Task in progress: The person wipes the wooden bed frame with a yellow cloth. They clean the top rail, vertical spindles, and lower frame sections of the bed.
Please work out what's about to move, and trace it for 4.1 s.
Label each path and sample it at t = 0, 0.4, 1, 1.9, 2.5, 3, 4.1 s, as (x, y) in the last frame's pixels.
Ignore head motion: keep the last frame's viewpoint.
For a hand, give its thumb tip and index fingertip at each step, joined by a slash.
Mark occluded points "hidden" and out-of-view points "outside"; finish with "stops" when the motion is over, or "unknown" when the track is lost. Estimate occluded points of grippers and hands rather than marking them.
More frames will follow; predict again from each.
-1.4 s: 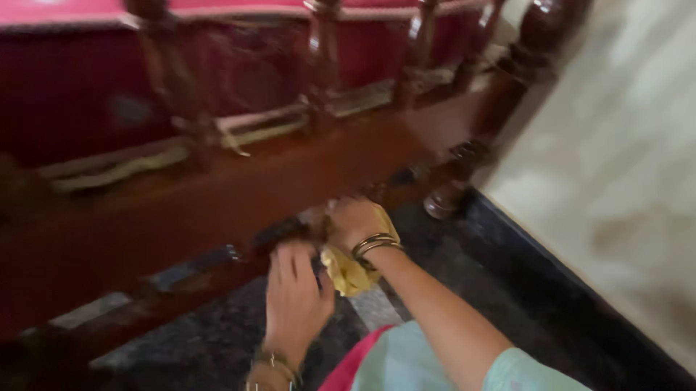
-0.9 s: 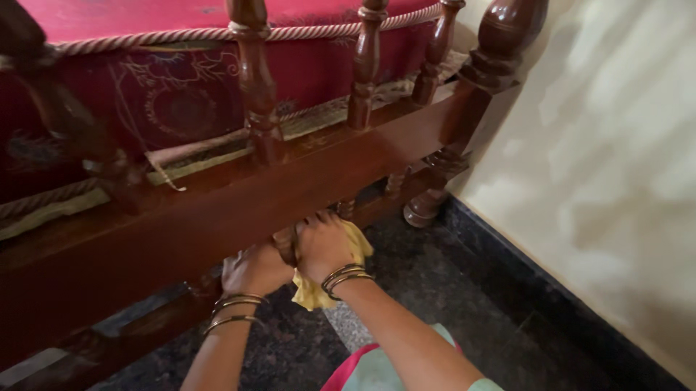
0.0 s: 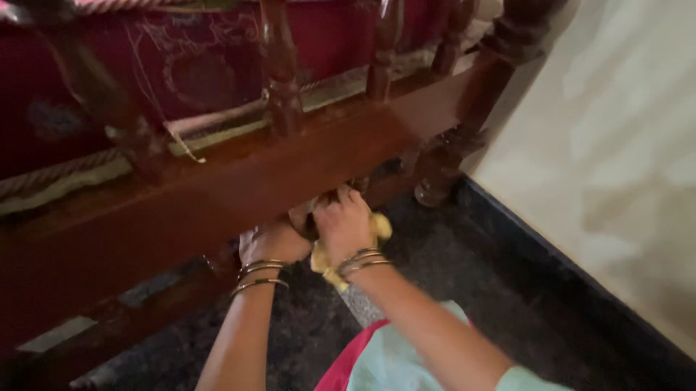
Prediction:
yellow cloth: (344, 250) (345, 249) (368, 220) (385, 216) (421, 186) (416, 196) (456, 196)
left hand: (308, 234)/(295, 218) (300, 241)/(288, 223) (294, 251)/(279, 220) (364, 222)/(345, 178) (369, 231)/(348, 184) (364, 237)/(343, 186) (405, 184)/(391, 165)
right hand: (327, 231)/(328, 223) (379, 247)/(375, 232) (372, 199)/(373, 184) (406, 217)/(399, 201) (432, 184)/(428, 147) (433, 186)/(444, 159) (427, 189)/(453, 182)

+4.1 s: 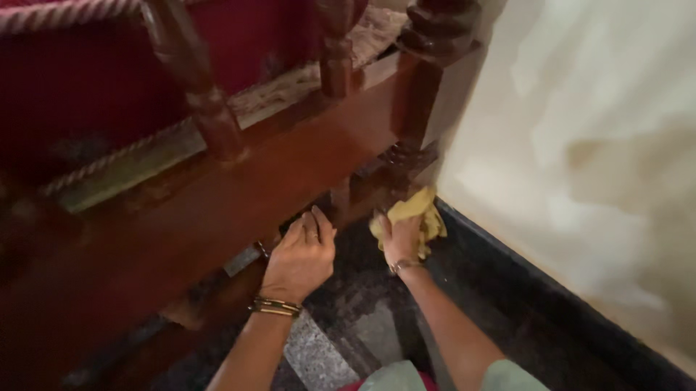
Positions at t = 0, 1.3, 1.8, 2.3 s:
yellow cloth: (414, 217) (382, 256) (373, 248) (417, 227)
right hand: (382, 212)/(410, 201) (372, 226)/(394, 223) (372, 235)/(367, 220) (385, 225)/(373, 208)

